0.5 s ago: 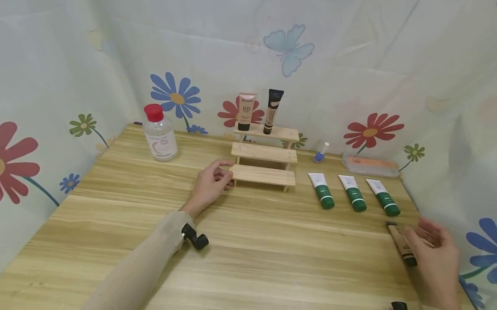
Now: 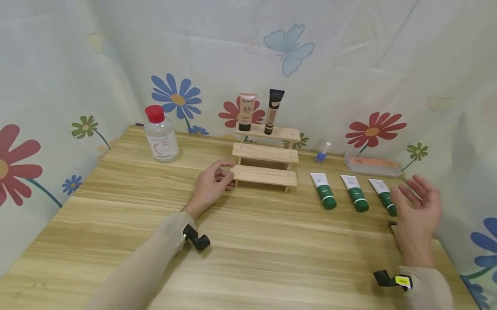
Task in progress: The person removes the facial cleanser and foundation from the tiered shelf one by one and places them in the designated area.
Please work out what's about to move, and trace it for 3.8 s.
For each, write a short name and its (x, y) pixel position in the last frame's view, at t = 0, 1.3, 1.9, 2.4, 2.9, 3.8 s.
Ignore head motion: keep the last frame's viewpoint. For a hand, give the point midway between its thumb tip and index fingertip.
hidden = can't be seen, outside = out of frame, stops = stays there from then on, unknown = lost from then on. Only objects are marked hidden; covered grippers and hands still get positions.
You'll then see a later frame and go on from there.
black and beige foundation tube: (273, 112) (273, 112) (273, 112) (273, 112) (275, 112) (294, 131)
right hand: (394, 180) (296, 117) (275, 114) (268, 113) (269, 113) (287, 130)

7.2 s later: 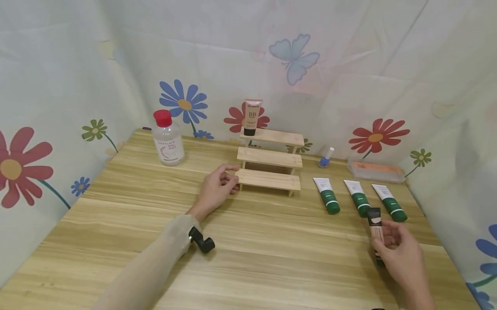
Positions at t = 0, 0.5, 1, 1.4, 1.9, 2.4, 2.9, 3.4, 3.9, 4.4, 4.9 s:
black and beige foundation tube: (377, 234) (377, 241) (377, 244) stops
right hand: (370, 227) (368, 232) (368, 231) (368, 228) (372, 221) (368, 185) (332, 155) (299, 131) (270, 119) (254, 116) (247, 113)

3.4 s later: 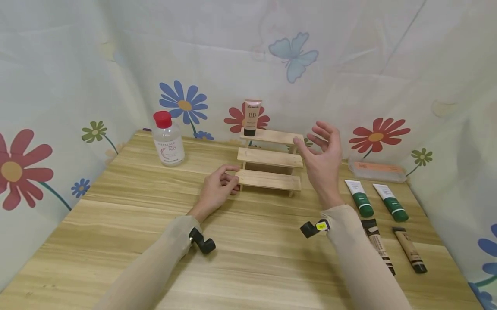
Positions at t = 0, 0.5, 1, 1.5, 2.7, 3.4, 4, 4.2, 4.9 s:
pink BB cream tube: (252, 117) (252, 117) (252, 117) (252, 117) (253, 118) (261, 113) (284, 123) (292, 130) (325, 148)
right hand: (299, 131) (270, 119) (254, 117) (247, 113) (247, 116) (255, 111) (277, 120) (287, 126) (318, 143)

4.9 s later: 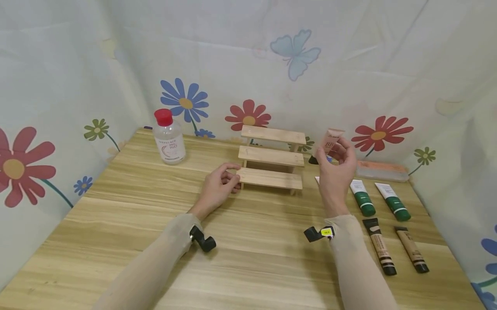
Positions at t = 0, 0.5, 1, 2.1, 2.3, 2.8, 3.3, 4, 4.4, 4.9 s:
pink BB cream tube: (326, 146) (335, 156) (344, 168) (354, 197) (355, 204) (351, 215) (342, 227) (339, 238) stops
right hand: (320, 142) (329, 152) (337, 161) (346, 188) (346, 195) (344, 209) (335, 221) (332, 228) (334, 229) (338, 226)

